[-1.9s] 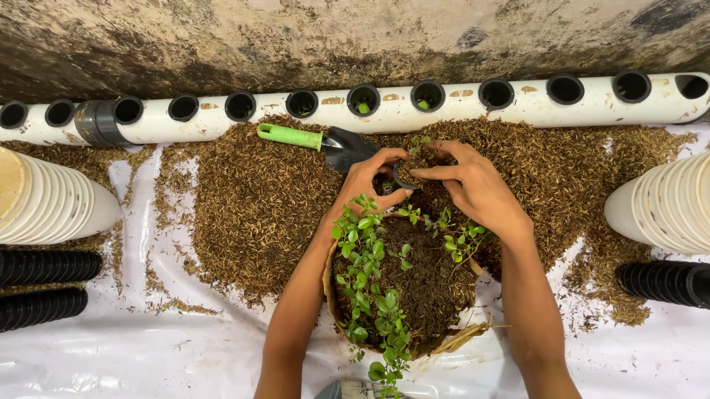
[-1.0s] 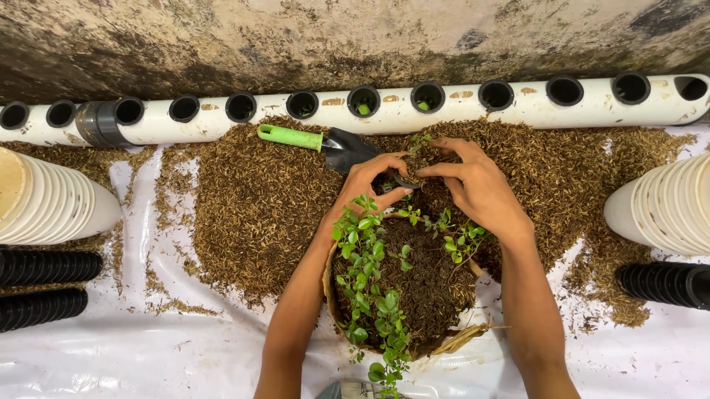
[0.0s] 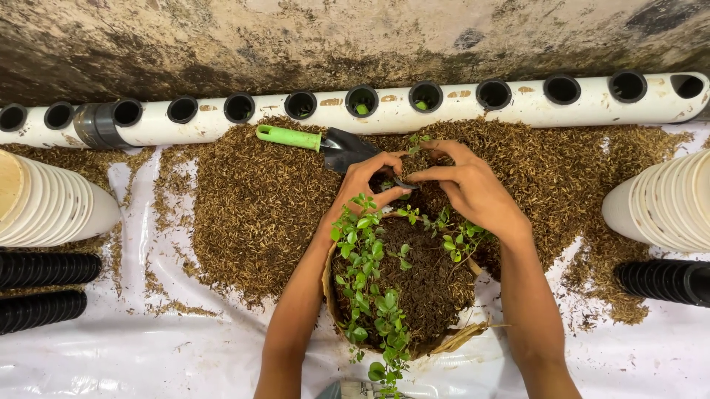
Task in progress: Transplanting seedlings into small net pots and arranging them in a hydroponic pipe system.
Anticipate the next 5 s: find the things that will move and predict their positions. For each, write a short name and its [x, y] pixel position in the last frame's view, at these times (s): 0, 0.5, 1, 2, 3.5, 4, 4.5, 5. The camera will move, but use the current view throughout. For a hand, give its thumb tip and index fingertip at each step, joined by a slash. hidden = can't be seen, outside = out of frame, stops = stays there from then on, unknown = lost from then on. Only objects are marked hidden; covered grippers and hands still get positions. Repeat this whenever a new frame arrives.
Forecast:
left hand: [408, 187]/[404, 171] [409, 185]/[407, 170] [410, 189]/[403, 169] [409, 193]/[414, 154] [411, 196]/[414, 157] [411, 195]/[412, 158] [408, 191]/[411, 170] [411, 188]/[407, 170]
right hand: [448, 183]/[412, 180] [452, 183]/[419, 184] [457, 174]/[425, 175] [456, 169]/[445, 154] [445, 179]/[440, 169] [441, 179]/[427, 172] [447, 185]/[427, 179] [425, 184]/[418, 175]

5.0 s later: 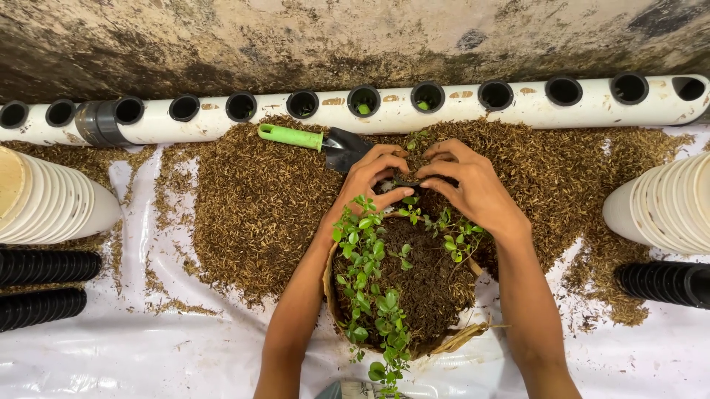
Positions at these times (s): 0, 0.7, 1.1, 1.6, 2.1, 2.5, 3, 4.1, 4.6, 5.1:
black net pot with seedling: [410, 175] [411, 175] [410, 168] [417, 172] [520, 126] [660, 92] outside outside [703, 83] [703, 83]
left hand: [412, 188]/[409, 170] [411, 186]/[415, 153] [410, 185]/[409, 143] [412, 187]/[410, 149] [397, 158]/[401, 164] [399, 164]/[402, 155] stops
right hand: [427, 184]/[419, 175] [426, 188]/[417, 164] [427, 187]/[420, 155] [413, 198]/[422, 141] [476, 154]/[510, 105] [597, 115]/[648, 85] [685, 87]/outside [697, 81]/outside [673, 86]/[663, 107] [651, 99]/[640, 119]

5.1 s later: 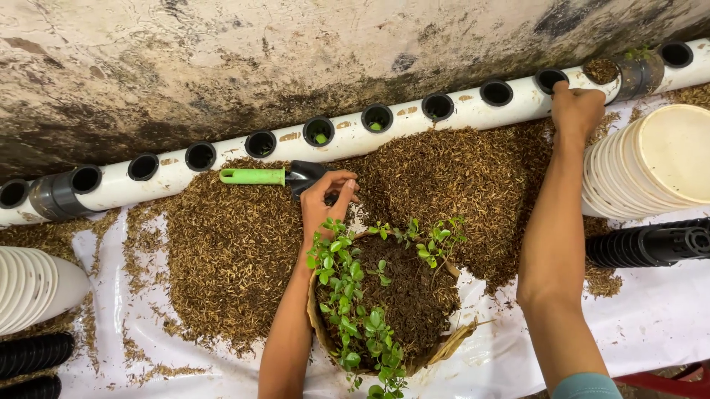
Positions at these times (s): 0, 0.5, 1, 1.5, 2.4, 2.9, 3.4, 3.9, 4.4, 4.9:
black net pot with green wick: [551, 81] [555, 68] [426, 140] [361, 192] [348, 185] [354, 188] [361, 194] stops
left hand: [354, 186]/[355, 175] [350, 186]/[351, 174] [350, 183]/[352, 176] [364, 211]/[362, 180] [362, 199]/[351, 173] [365, 203]/[356, 174] [370, 212]/[363, 179] stops
right hand: [562, 86]/[558, 104] [567, 73]/[557, 82] [439, 139]/[437, 158] [375, 184]/[401, 201] [392, 178]/[386, 175] [409, 171]/[402, 151] [408, 163]/[400, 157] [386, 184]/[364, 177] [414, 159]/[408, 148] [428, 167]/[421, 162]

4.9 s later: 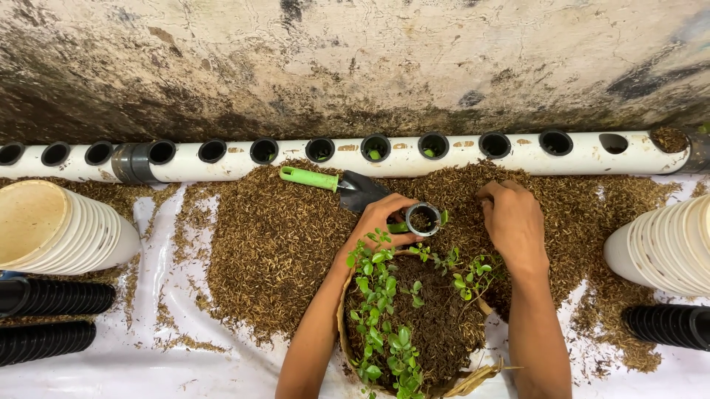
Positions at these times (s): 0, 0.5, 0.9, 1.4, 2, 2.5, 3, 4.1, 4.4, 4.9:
black net pot with green wick: [423, 219] [422, 217] [424, 216] [422, 216] [417, 212] [421, 218] [425, 205] [414, 201] [407, 195] [404, 197]
left hand: [422, 235]/[423, 203] [421, 234]/[423, 203] [424, 234]/[425, 202] [425, 235]/[424, 201] [420, 226]/[414, 194] [421, 230]/[419, 199] [419, 225]/[413, 195] [419, 222]/[412, 182] [414, 213]/[404, 178] [415, 218]/[401, 185]
right hand: [488, 203]/[482, 197] [451, 207]/[432, 199] [450, 232]/[430, 221] [455, 226]/[426, 222] [462, 213]/[443, 214] [451, 216]/[427, 221] [465, 211]/[436, 204] [465, 200]/[457, 192] [460, 215]/[457, 207] [464, 224]/[435, 219]

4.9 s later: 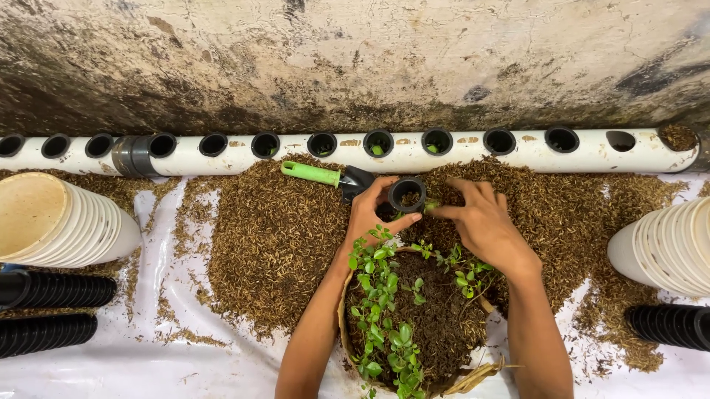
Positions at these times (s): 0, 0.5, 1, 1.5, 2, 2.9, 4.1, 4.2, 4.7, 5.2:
black net pot with green wick: [407, 195] [406, 205] [419, 210] [422, 214] [425, 213] [423, 212] [423, 212] [422, 212] [425, 214] [420, 211]
left hand: [418, 216]/[404, 183] [423, 225]/[414, 190] [422, 222]/[421, 190] [422, 226]/[422, 195] [425, 232]/[425, 198] [425, 232]/[424, 201] [424, 228]/[424, 200] [424, 229]/[424, 199] [425, 233]/[425, 202] [423, 228]/[423, 194]
right hand: [467, 222]/[438, 218] [429, 233]/[429, 195] [457, 228]/[450, 216] [456, 209]/[448, 203] [454, 204]/[446, 194] [442, 210]/[436, 200] [462, 218]/[428, 218] [460, 220]/[427, 217] [462, 220]/[424, 217] [464, 210]/[463, 205]

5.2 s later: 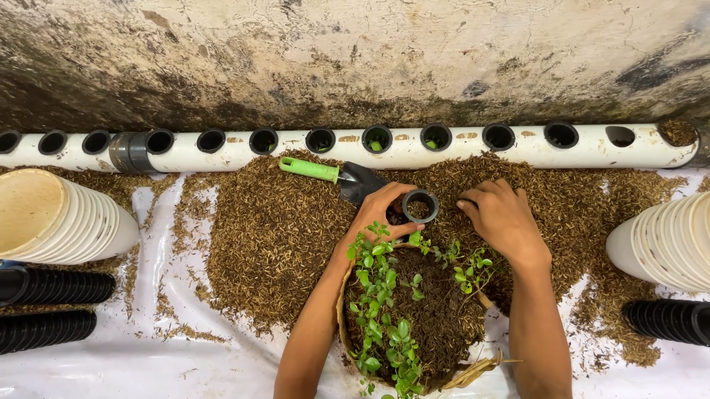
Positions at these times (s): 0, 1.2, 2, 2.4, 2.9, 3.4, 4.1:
right hand: [464, 206]/[463, 200] [453, 210]/[429, 209] [461, 220]/[446, 212] [456, 213]/[448, 206] [439, 210]/[424, 203] [436, 209]/[421, 205] [455, 213]/[427, 210]

